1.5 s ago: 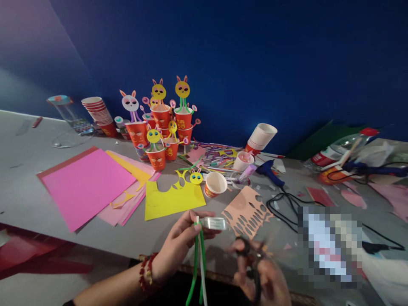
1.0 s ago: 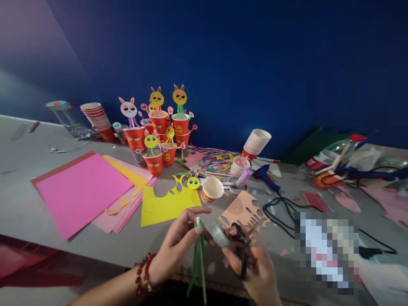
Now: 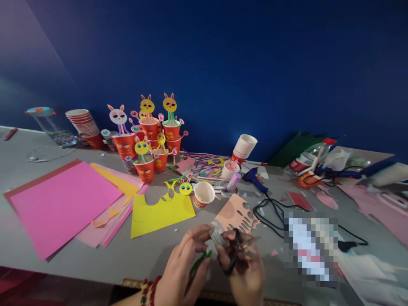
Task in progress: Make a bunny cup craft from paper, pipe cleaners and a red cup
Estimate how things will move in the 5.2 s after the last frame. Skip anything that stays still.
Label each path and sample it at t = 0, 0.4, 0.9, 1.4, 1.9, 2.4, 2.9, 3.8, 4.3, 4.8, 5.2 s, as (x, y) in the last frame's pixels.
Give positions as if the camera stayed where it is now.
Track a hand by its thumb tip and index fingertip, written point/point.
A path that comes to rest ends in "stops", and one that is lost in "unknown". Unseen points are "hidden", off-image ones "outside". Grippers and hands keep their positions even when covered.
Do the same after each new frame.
black-handled scissors: (236, 247) (237, 246) (258, 193) (245, 208) (237, 224) stops
clear tape roll: (218, 235) (220, 234) (250, 198) (252, 193) stops
bundle of green and white straws: (200, 263) (203, 268) (197, 267) (195, 259) (192, 261) (195, 254) (195, 238) (196, 239) (192, 240) (190, 239) (187, 242)
left hand: (204, 260)/(213, 254) (208, 264)/(217, 260) (200, 250)/(202, 252) (197, 237)/(194, 230) (199, 235)/(192, 231) (200, 231)/(193, 227) (196, 215)/(197, 215) (200, 220)/(198, 218) (194, 214)/(190, 216) (194, 216)/(192, 218) (198, 214)/(203, 224)
right hand: (218, 244)/(227, 238) (217, 245)/(227, 236) (254, 201)/(259, 199) (245, 215)/(248, 208) (242, 230)/(247, 231) (205, 241)/(207, 242) (199, 226)/(203, 230) (201, 221)/(200, 228) (197, 220)/(197, 229) (195, 221)/(192, 230) (186, 230)/(181, 239)

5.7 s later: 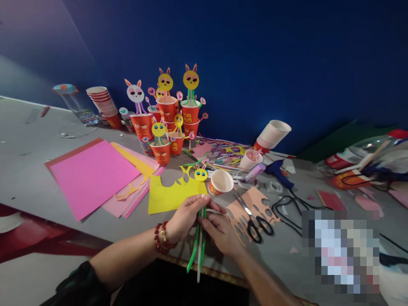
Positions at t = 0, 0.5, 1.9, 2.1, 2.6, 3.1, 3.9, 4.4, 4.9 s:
bundle of green and white straws: (200, 236) (202, 231) (277, 187) (263, 180) (247, 199) (239, 202) (244, 201) (246, 199) (245, 198)
red paper cup: (221, 183) (221, 183) (220, 184) (220, 183) (221, 200) (220, 202) (219, 198) stops
left hand: (211, 195)/(221, 210) (216, 204)/(227, 210) (214, 197)/(213, 164) (218, 195)/(221, 164) (217, 211)/(223, 183) (216, 209)/(222, 181) (220, 211)/(219, 181) stops
right hand: (199, 217)/(207, 234) (199, 220)/(195, 224) (269, 184)/(263, 179) (258, 179)/(253, 174) (242, 198)/(237, 194) (233, 200)/(229, 195) (236, 195)/(238, 196) stops

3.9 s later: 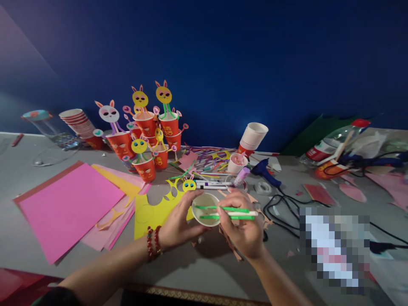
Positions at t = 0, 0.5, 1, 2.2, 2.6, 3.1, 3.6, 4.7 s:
bundle of green and white straws: (228, 212) (230, 210) (229, 208) (227, 206) (225, 208) (220, 201) (219, 202) (214, 208)
red paper cup: (207, 211) (207, 209) (206, 209) (203, 215) (201, 217) (198, 212) (199, 214) (200, 217)
left hand: (208, 226)/(203, 193) (209, 225)/(203, 193) (209, 224)/(203, 192) (203, 237)/(197, 194) (188, 203)/(198, 196) (184, 200)/(193, 197) (186, 202)/(195, 199) (189, 203)/(197, 201)
right hand: (220, 207)/(221, 208) (222, 205)/(222, 207) (222, 204)/(222, 206) (216, 208)/(216, 213) (211, 216)/(211, 213) (216, 210)/(212, 206) (217, 207)/(213, 202) (217, 212)/(206, 206)

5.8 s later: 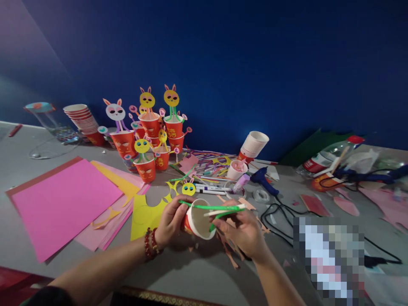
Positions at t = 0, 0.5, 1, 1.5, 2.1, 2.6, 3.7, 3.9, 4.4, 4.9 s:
bundle of green and white straws: (220, 211) (223, 215) (224, 211) (225, 211) (226, 214) (227, 223) (222, 219) (219, 217) (219, 216) (218, 211)
red paper cup: (200, 219) (200, 223) (202, 223) (204, 227) (204, 232) (204, 238) (202, 234) (202, 232) (203, 235) (202, 231)
left hand: (186, 204)/(194, 203) (186, 205)/(195, 206) (191, 205)/(199, 207) (192, 211)/(200, 210) (192, 212)/(201, 212) (188, 219)/(201, 216) (186, 215)/(200, 212) (188, 216)/(201, 211) (190, 215)/(206, 211) (192, 210)/(209, 207)
right hand: (214, 220)/(214, 219) (213, 221)/(213, 226) (222, 212)/(215, 206) (223, 208)/(219, 209) (222, 214)/(217, 214) (214, 225)/(210, 223) (210, 220)/(207, 222) (208, 220)/(205, 223) (210, 218)/(206, 218) (205, 219)/(204, 215)

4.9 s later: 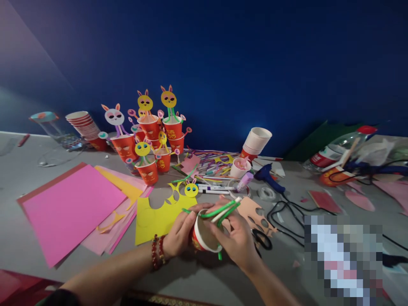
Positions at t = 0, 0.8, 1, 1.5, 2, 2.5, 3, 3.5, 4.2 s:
bundle of green and white straws: (221, 212) (220, 208) (219, 208) (220, 208) (200, 194) (195, 202) (196, 194) (211, 211) (215, 213)
red paper cup: (205, 233) (209, 228) (209, 228) (209, 229) (198, 219) (191, 218) (192, 217) (204, 226) (208, 233)
left hand: (194, 212)/(212, 208) (194, 211)/(207, 199) (194, 210)/(209, 201) (196, 213)/(209, 201) (188, 222)/(198, 193) (190, 234)/(198, 196) (189, 222)/(196, 197) (205, 242)/(210, 207) (211, 251)/(215, 213)
right hand: (208, 220)/(207, 216) (202, 236)/(210, 201) (206, 232)/(205, 203) (211, 230)/(208, 204) (211, 227)/(219, 228) (211, 232)/(224, 239) (213, 226)/(220, 233) (217, 215)/(214, 210) (211, 215)/(212, 220)

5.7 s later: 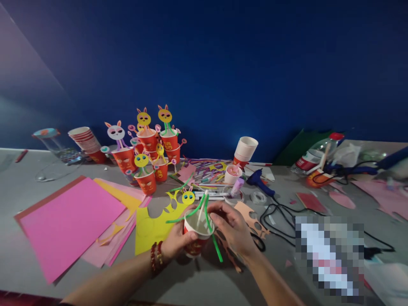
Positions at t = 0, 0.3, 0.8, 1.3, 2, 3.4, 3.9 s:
bundle of green and white straws: (203, 211) (202, 203) (204, 202) (200, 200) (201, 198) (219, 188) (208, 190)
red paper cup: (198, 231) (197, 222) (198, 222) (195, 221) (192, 219) (202, 208) (201, 209)
left hand: (194, 233)/(202, 209) (197, 230)/(200, 201) (200, 228)/(203, 215) (195, 224)/(201, 215) (193, 223)/(198, 209) (194, 244)/(182, 233) (212, 221)/(209, 222)
right hand: (211, 213)/(207, 211) (210, 226)/(206, 203) (213, 213)/(209, 203) (218, 218)/(212, 213) (210, 230)/(205, 218) (228, 219)/(219, 215) (220, 223)/(209, 219)

